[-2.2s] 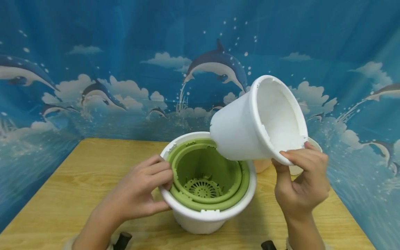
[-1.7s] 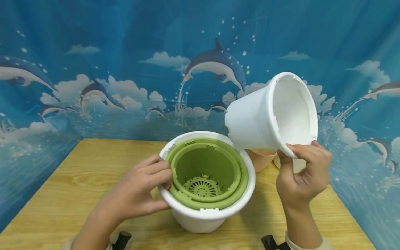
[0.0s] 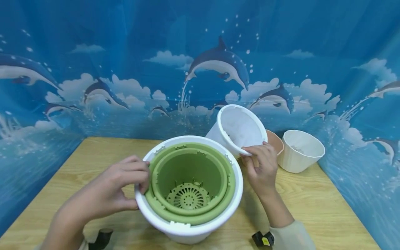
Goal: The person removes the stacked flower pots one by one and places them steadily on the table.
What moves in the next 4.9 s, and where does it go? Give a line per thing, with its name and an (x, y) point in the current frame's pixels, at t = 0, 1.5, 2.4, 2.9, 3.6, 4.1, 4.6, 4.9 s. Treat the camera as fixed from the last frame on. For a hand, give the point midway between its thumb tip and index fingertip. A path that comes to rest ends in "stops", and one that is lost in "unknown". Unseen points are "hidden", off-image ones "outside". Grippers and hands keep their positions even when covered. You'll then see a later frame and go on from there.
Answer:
small white flower pot: (236, 132) (226, 137) stops
left hand: (144, 201) (145, 202) (145, 202) (145, 202) (146, 200) (148, 198) (151, 196) (152, 195)
right hand: (243, 151) (232, 155) (230, 157) (229, 156) (230, 155) (231, 155) (232, 155) (233, 151)

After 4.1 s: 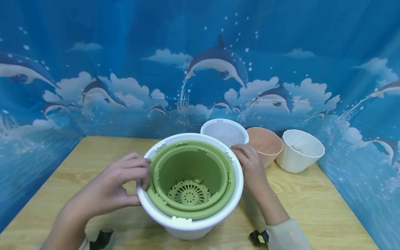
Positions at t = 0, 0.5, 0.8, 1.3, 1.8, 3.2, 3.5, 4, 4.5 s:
right hand: (230, 155) (231, 155) (232, 151) (229, 160) (205, 201) stops

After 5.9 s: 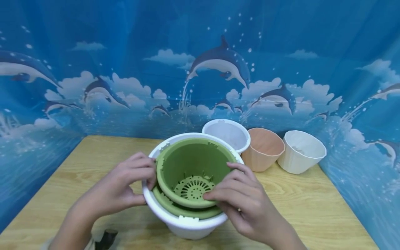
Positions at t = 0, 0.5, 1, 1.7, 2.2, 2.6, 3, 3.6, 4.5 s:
small green flower pot: (196, 174) (199, 172) (204, 166) (210, 157) (216, 153) (224, 148) (236, 142) (252, 136) (276, 136)
right hand: (210, 198) (220, 191) (229, 186) (239, 178) (248, 174) (264, 170) (279, 166) (297, 162) (311, 151)

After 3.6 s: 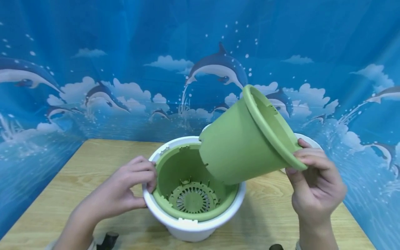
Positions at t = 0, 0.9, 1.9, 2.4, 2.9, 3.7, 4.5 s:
small green flower pot: (249, 139) (272, 139) (279, 151) (288, 155) (292, 162) (296, 168) (299, 174)
right hand: (292, 163) (305, 153) (306, 148) (310, 148) (299, 151) (294, 153) (290, 156)

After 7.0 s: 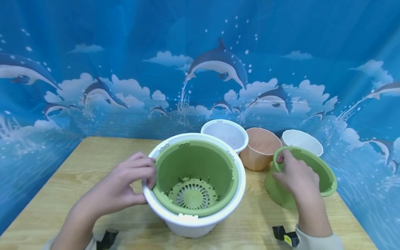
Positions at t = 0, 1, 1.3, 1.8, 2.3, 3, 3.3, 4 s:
right hand: (276, 169) (235, 171) (214, 193) (210, 206) stops

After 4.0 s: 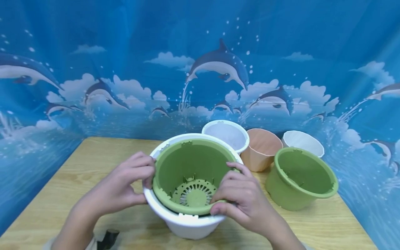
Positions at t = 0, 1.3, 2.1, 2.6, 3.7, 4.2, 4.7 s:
large green flower pot: (196, 177) (199, 175) (202, 176) (203, 175) (210, 167) (213, 163) (222, 157)
right hand: (211, 209) (221, 199) (222, 200) (222, 193) (237, 187) (248, 186) (260, 182)

